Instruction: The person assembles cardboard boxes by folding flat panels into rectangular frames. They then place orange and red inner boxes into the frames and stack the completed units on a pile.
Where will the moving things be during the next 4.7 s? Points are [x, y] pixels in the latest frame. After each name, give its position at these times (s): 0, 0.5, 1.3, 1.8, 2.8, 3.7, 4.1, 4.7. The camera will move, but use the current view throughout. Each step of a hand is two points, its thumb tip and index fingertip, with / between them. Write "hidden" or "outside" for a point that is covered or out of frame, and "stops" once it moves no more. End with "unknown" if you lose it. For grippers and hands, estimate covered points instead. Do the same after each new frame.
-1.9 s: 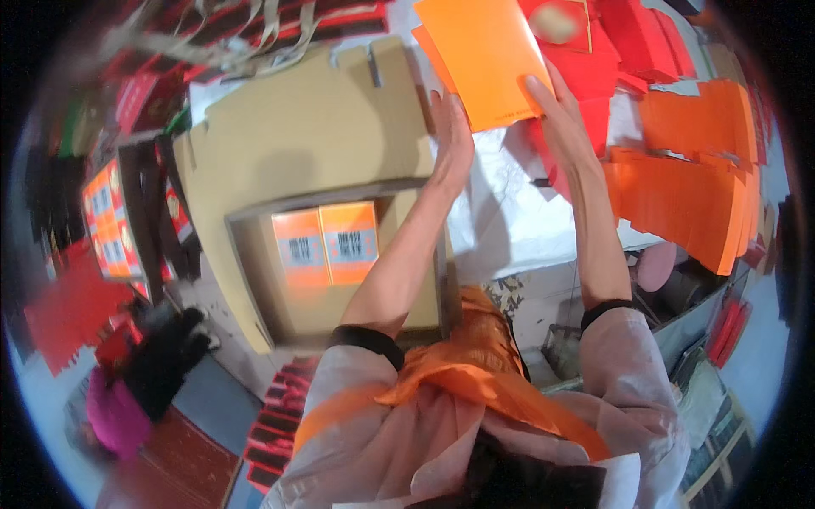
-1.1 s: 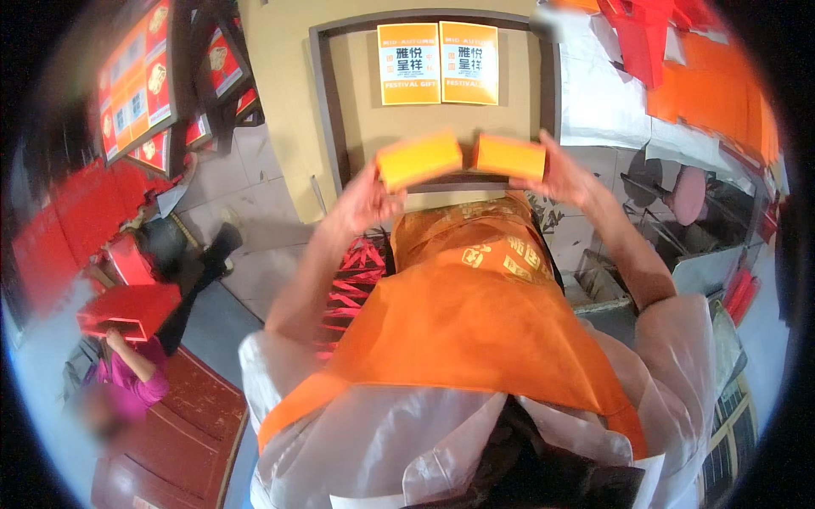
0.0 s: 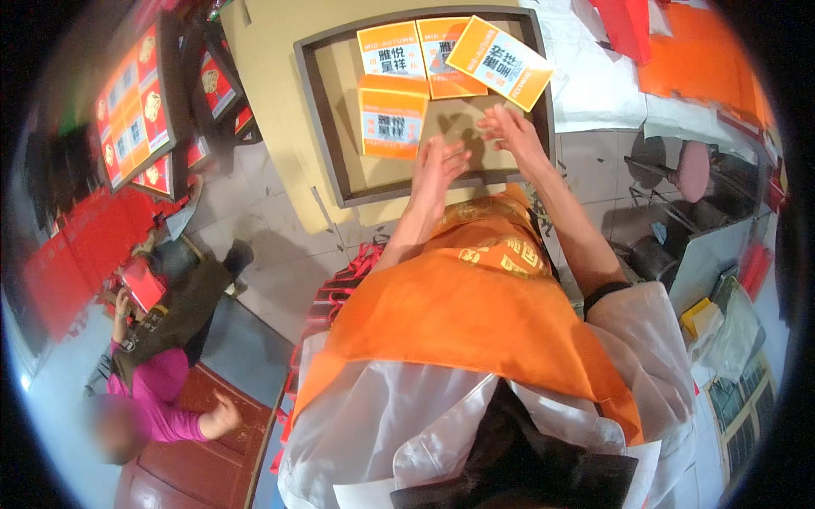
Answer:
orange inner box: [391, 56] [391, 56] [391, 56] [412, 47] [412, 56] stops
orange inner box: [448, 59] [448, 59] [448, 59] [469, 45] stops
orange inner box: [392, 118] [411, 141] [406, 141] [427, 137] stops
orange inner box: [500, 62] [485, 58] [464, 132] [482, 132] [484, 140] stops
red inner box: hidden hidden hidden hidden [583, 50] [416, 46] [386, 53] [339, 66]
red inner box: hidden hidden hidden hidden [629, 2] [574, 63] [507, 71] [482, 86]
left hand: [441, 138]/[442, 134] [403, 141]/[385, 129] [403, 146]/[378, 132] [400, 92]/[379, 76] [573, 54]/[552, 42] [436, 105]/[381, 62] [412, 97]/[354, 61] [362, 73]/[331, 67]
right hand: [496, 109]/[487, 113] [495, 90]/[497, 34] [449, 151]/[473, 116] [481, 89]/[490, 64] [613, 22]/[623, 7] [628, 80]/[557, 45] [548, 76]/[523, 68] [519, 87]/[496, 85]

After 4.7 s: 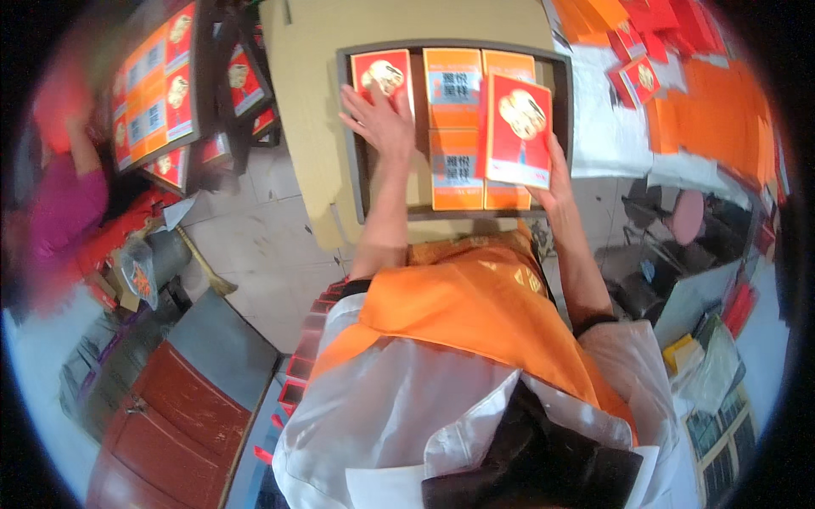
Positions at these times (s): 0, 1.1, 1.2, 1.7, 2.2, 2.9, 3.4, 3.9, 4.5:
orange inner box: [453, 88] [453, 88] [453, 88] [428, 76] stops
orange inner box: [508, 69] [508, 69] [508, 69] [484, 76] stops
orange inner box: [457, 169] [457, 169] [457, 169] [439, 165] stops
orange inner box: [507, 195] [506, 170] [509, 170] [492, 164] stops
red inner box: [517, 131] [388, 168] stops
red inner box: [637, 81] [637, 81] [637, 81] [637, 81] [633, 82] [554, 96] [535, 73] stops
left hand: [402, 97]/[373, 86] [407, 197]/[390, 171] [400, 192]/[379, 166] [365, 189]/[336, 180] [428, 139]/[397, 126] [506, 115]/[506, 83] [494, 116]/[495, 92] [493, 125]/[492, 90] [500, 133]/[507, 101]
right hand: [549, 136]/[527, 130] [511, 150]/[513, 134] [540, 119]/[547, 107] [492, 99]/[499, 85] [606, 72]/[637, 83] [555, 133]/[577, 103] [510, 98]/[527, 75] [558, 95]/[569, 77] [607, 68]/[625, 46]

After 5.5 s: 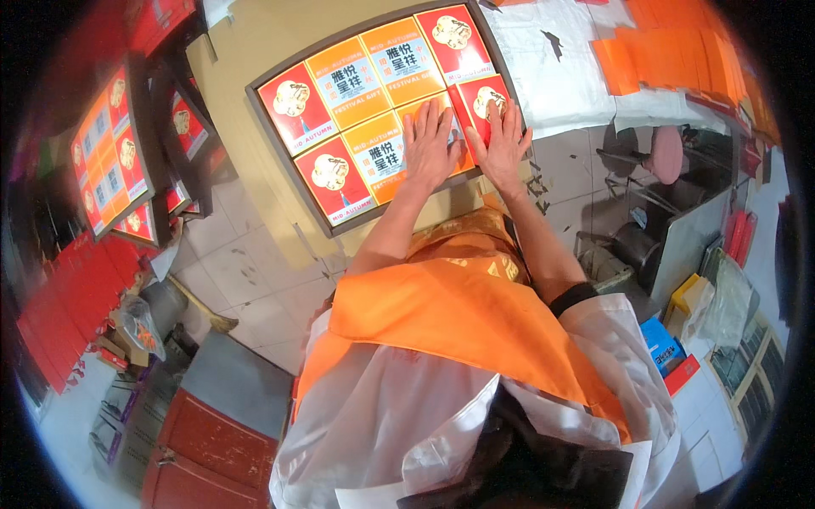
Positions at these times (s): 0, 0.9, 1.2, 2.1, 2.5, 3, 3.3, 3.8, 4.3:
brown cardboard tray: [388, 115] [389, 117] [393, 110] [77, 156] [95, 168] stops
brown cardboard tray: hidden hidden hidden [358, 94] [358, 94] [356, 97] [367, 94] [378, 102] [375, 99]
left hand: [458, 143]/[446, 109] [397, 151]/[360, 134] [325, 189]/[298, 188] [96, 258]/[84, 264] [146, 241]/[133, 244] [251, 176]/[244, 187] [270, 190]/[258, 194] [290, 185]/[277, 176] [314, 151]/[286, 154]
right hand: [467, 130]/[492, 102] [514, 99]/[513, 90] [503, 101]/[501, 94] [124, 32]/[126, 21] [329, 70]/[325, 65] [482, 90]/[500, 74] [498, 74]/[509, 60] [501, 77]/[497, 59] [447, 73]/[468, 50]

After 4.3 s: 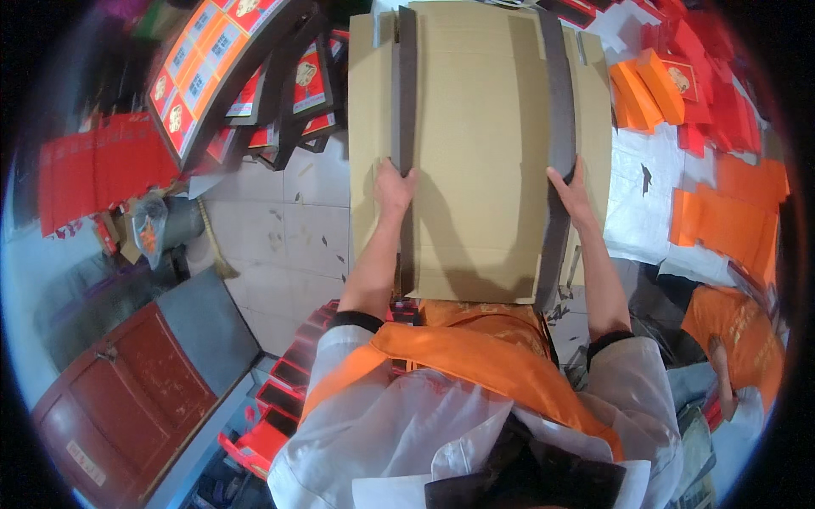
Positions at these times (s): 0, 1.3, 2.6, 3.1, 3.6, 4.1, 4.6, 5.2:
brown cardboard tray: [478, 153] [473, 188] [457, 169] [463, 171] [461, 167] [472, 169] [472, 142] [469, 161]
left hand: [412, 173]/[386, 161] [364, 264]/[388, 245] [478, 258]/[511, 261] [479, 259]/[511, 261] [478, 212]/[483, 206] [457, 267]/[454, 249] [433, 265]/[417, 252] [436, 296]/[435, 276]
right hand: [556, 167]/[578, 155] [577, 275]/[560, 248] [523, 266]/[525, 257] [532, 295]/[529, 283] [517, 270]/[502, 246] [516, 267]/[511, 254] [538, 258]/[536, 256] [535, 290]/[529, 271]

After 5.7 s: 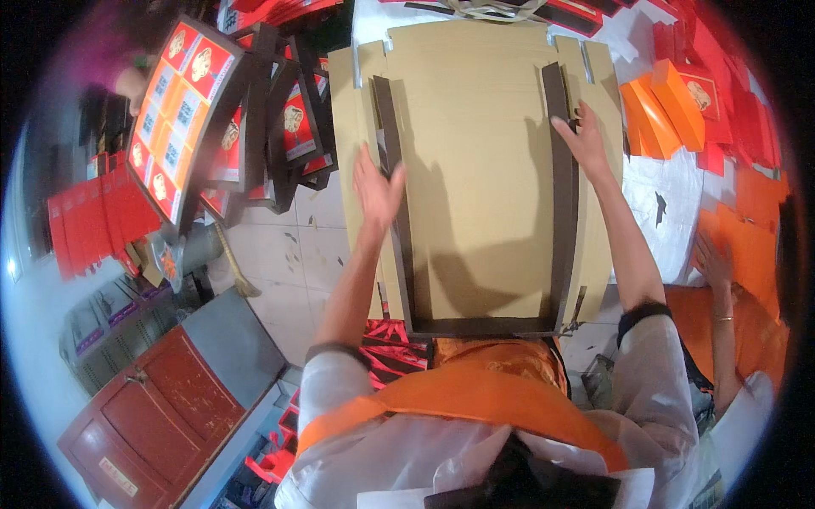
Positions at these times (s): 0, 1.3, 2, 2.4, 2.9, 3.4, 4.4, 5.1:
brown cardboard tray: [474, 191] [476, 244] [475, 248] [475, 236] [493, 215] [498, 221] [513, 222] [513, 222]
orange inner box: [679, 104] [679, 104] [679, 104] [679, 104] [679, 104] [679, 104] [664, 151] [577, 210]
orange inner box: [655, 115] [655, 115] [655, 115] [655, 115] [655, 115] [655, 115] [630, 134] [551, 194]
orange inner box: [635, 125] [635, 125] [635, 125] [635, 125] [635, 125] [635, 125] [640, 192] [468, 236]
left hand: [402, 175]/[375, 147] [388, 174]/[390, 155] [420, 160]/[421, 142] [382, 153]/[386, 145] [373, 212]/[364, 203] [386, 263]/[364, 241] [656, 171]/[629, 130] [490, 275]/[471, 241]
right hand: [557, 125]/[580, 105] [563, 138]/[554, 145] [532, 136]/[525, 128] [547, 140]/[540, 126] [563, 152]/[569, 124] [581, 160]/[582, 144] [685, 187]/[668, 170] [568, 282]/[558, 277]

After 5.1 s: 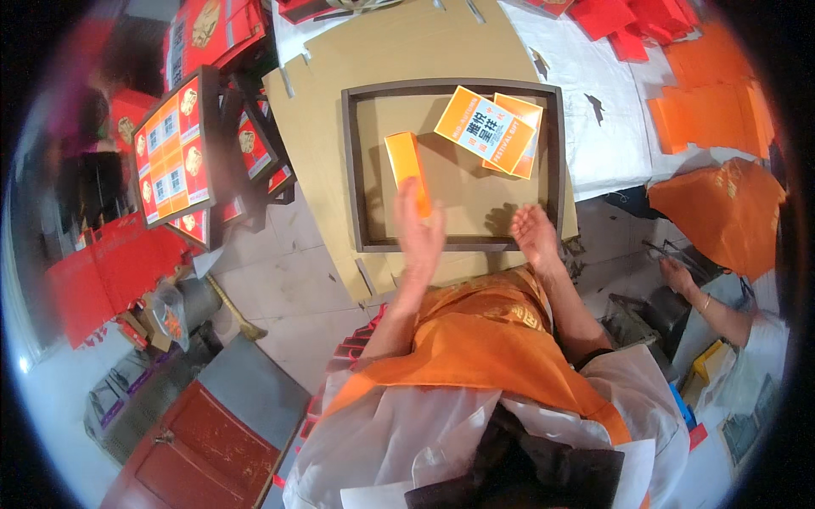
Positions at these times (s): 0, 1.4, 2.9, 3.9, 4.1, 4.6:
orange inner box: [516, 135] [531, 148] [497, 197] stops
orange inner box: [407, 172] [429, 122] stops
orange inner box: hidden hidden [691, 127] [652, 102] [574, 142] [489, 269]
left hand: [443, 204]/[414, 178] [450, 148]/[427, 119] [484, 159]/[471, 129] [666, 95]/[642, 76] [581, 139]/[557, 117] [476, 266]/[456, 235]
right hand: [534, 204]/[523, 203] [494, 181]/[520, 151] [686, 203]/[685, 196] [693, 129]/[669, 111] [613, 154]/[591, 141] [506, 260]/[481, 230]

